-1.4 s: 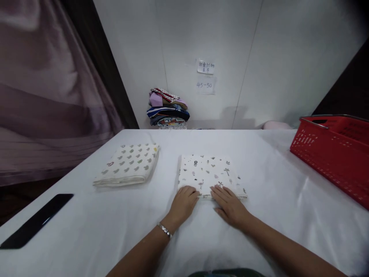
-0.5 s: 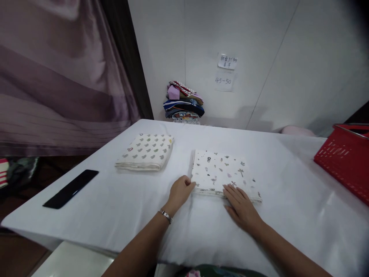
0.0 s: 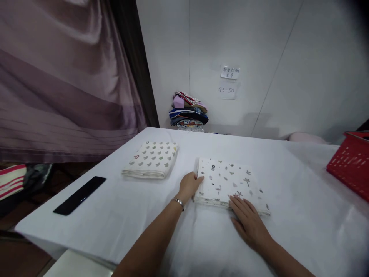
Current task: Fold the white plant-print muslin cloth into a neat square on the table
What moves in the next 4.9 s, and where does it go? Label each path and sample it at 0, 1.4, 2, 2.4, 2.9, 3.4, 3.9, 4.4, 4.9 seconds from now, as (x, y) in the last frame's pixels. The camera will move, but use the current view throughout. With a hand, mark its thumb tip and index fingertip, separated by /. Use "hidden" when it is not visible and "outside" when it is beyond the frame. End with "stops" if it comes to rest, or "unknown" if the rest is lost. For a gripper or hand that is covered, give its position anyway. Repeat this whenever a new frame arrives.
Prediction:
left hand: (202, 178)/(197, 182) (211, 178)/(205, 168) (210, 178)/(206, 169) (205, 176)/(197, 168) (202, 177)/(193, 168) (213, 196)/(213, 188) (217, 201)/(220, 198) stops
right hand: (235, 217)/(228, 202) (236, 217)/(228, 202) (243, 187)/(242, 178) (258, 198)/(258, 186) (252, 205)/(256, 191) (250, 213)/(244, 204) (245, 215)/(240, 206) (246, 215)/(239, 206) (246, 217)/(239, 209)

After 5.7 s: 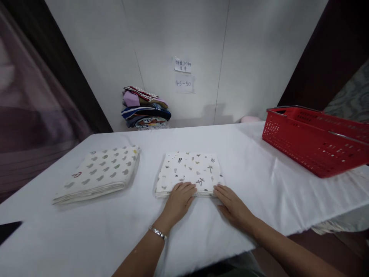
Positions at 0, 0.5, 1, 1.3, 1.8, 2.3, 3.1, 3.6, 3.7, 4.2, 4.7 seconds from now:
white plant-print muslin cloth: (190, 173) (190, 173) (190, 174) (191, 174) (190, 174) (191, 173) (192, 174) (196, 174) (202, 174) (207, 176) (207, 175)
left hand: (192, 197)/(199, 191) (186, 192)/(188, 193) (152, 181)/(149, 192) (161, 188)/(156, 195) (162, 183)/(158, 176) (181, 180)/(175, 171) (180, 179)/(175, 171) (168, 180)/(162, 175) (179, 185)/(172, 179) (192, 193)/(184, 185) (174, 181)/(174, 180)
right hand: (222, 205)/(213, 191) (203, 202)/(196, 186) (204, 203)/(196, 188) (204, 203)/(196, 190) (203, 202)/(195, 191) (201, 188)/(196, 175) (215, 181)/(217, 168) (224, 178)/(224, 165) (230, 170)/(230, 159) (193, 173)/(190, 163) (178, 179)/(177, 170)

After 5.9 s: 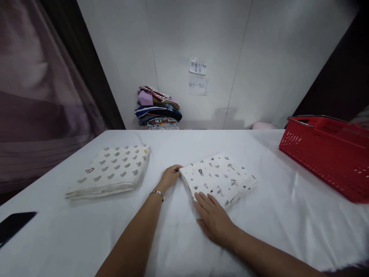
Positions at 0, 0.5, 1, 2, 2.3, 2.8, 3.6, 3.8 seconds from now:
white plant-print muslin cloth: (218, 179) (222, 180) (219, 182) (217, 181) (217, 183) (214, 182) (223, 188) (224, 188)
left hand: (180, 173)/(184, 169) (200, 183)/(202, 174) (210, 191)/(210, 181) (218, 208)/(219, 193) (217, 208)/(219, 194) (218, 209)/(218, 194) (215, 216)/(219, 203) (223, 233)/(223, 209)
right hand: (201, 219)/(193, 203) (200, 222)/(194, 206) (204, 237)/(196, 223) (231, 202)/(228, 186) (238, 194)/(234, 181) (244, 177)/(241, 172) (252, 187)/(254, 184) (255, 187)/(255, 182)

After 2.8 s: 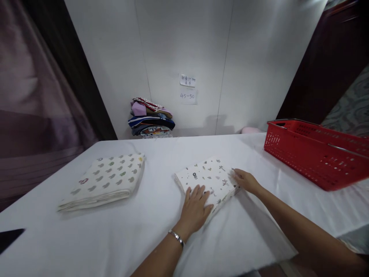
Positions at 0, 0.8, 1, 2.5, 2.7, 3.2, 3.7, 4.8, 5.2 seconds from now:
white plant-print muslin cloth: (207, 183) (216, 188) (217, 187) (209, 183) (202, 180) (204, 180) (201, 176) (203, 190) (202, 192)
left hand: (211, 205)/(211, 193) (209, 212)/(212, 201) (217, 227)/(216, 205) (177, 180)/(181, 173) (176, 176)/(175, 174) (180, 179)/(173, 169) (175, 167)/(165, 166) (174, 179)/(168, 169) (173, 180)/(170, 174)
right hand: (233, 176)/(232, 172) (241, 185)/(243, 182) (243, 184)/(244, 180) (226, 146)/(220, 149) (211, 149)/(207, 154) (210, 150)/(206, 155) (219, 158)/(221, 155) (218, 174)/(213, 167) (206, 170)/(201, 165)

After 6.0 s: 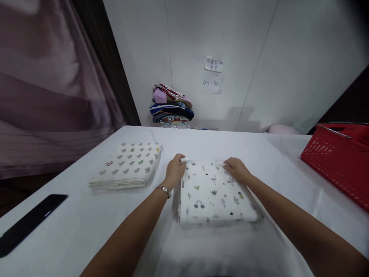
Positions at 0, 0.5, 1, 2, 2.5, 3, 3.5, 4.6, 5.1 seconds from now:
white plant-print muslin cloth: (215, 192) (213, 193) (210, 193) (209, 195) (211, 194) (211, 194) (212, 194) (224, 197) (229, 195)
left hand: (183, 166)/(185, 161) (185, 168)/(182, 164) (176, 187)/(176, 194) (183, 209)/(177, 222) (198, 181)/(192, 170) (198, 180)/(189, 170) (198, 181)/(190, 170) (199, 191)/(194, 193) (199, 182)/(197, 186)
right hand: (225, 167)/(222, 166) (216, 172)/(214, 164) (202, 181)/(200, 170) (190, 184)/(191, 171) (188, 187)/(183, 172) (219, 176)/(221, 165) (224, 175)/(224, 166) (239, 173)/(237, 163) (214, 190)/(214, 177)

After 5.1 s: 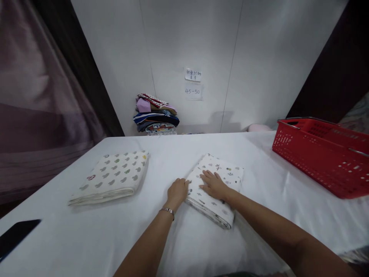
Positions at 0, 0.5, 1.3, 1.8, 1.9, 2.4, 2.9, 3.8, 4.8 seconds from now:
white plant-print muslin cloth: (215, 189) (215, 191) (213, 190) (213, 191) (213, 191) (213, 190) (216, 190) (219, 194) (219, 195)
left hand: (187, 181)/(186, 186) (189, 191)/(187, 196) (190, 200)/(188, 206) (190, 200)/(187, 207) (190, 200)/(187, 206) (192, 200)/(188, 207) (195, 202)/(191, 210) (210, 196)/(203, 183) (209, 195)/(203, 182)
right hand: (201, 186)/(201, 175) (227, 175)/(227, 167) (192, 175)/(193, 168) (191, 172)/(193, 165) (192, 175)/(194, 168) (229, 230)/(222, 208) (241, 204)/(241, 187) (224, 187)/(224, 176) (198, 172)/(199, 163)

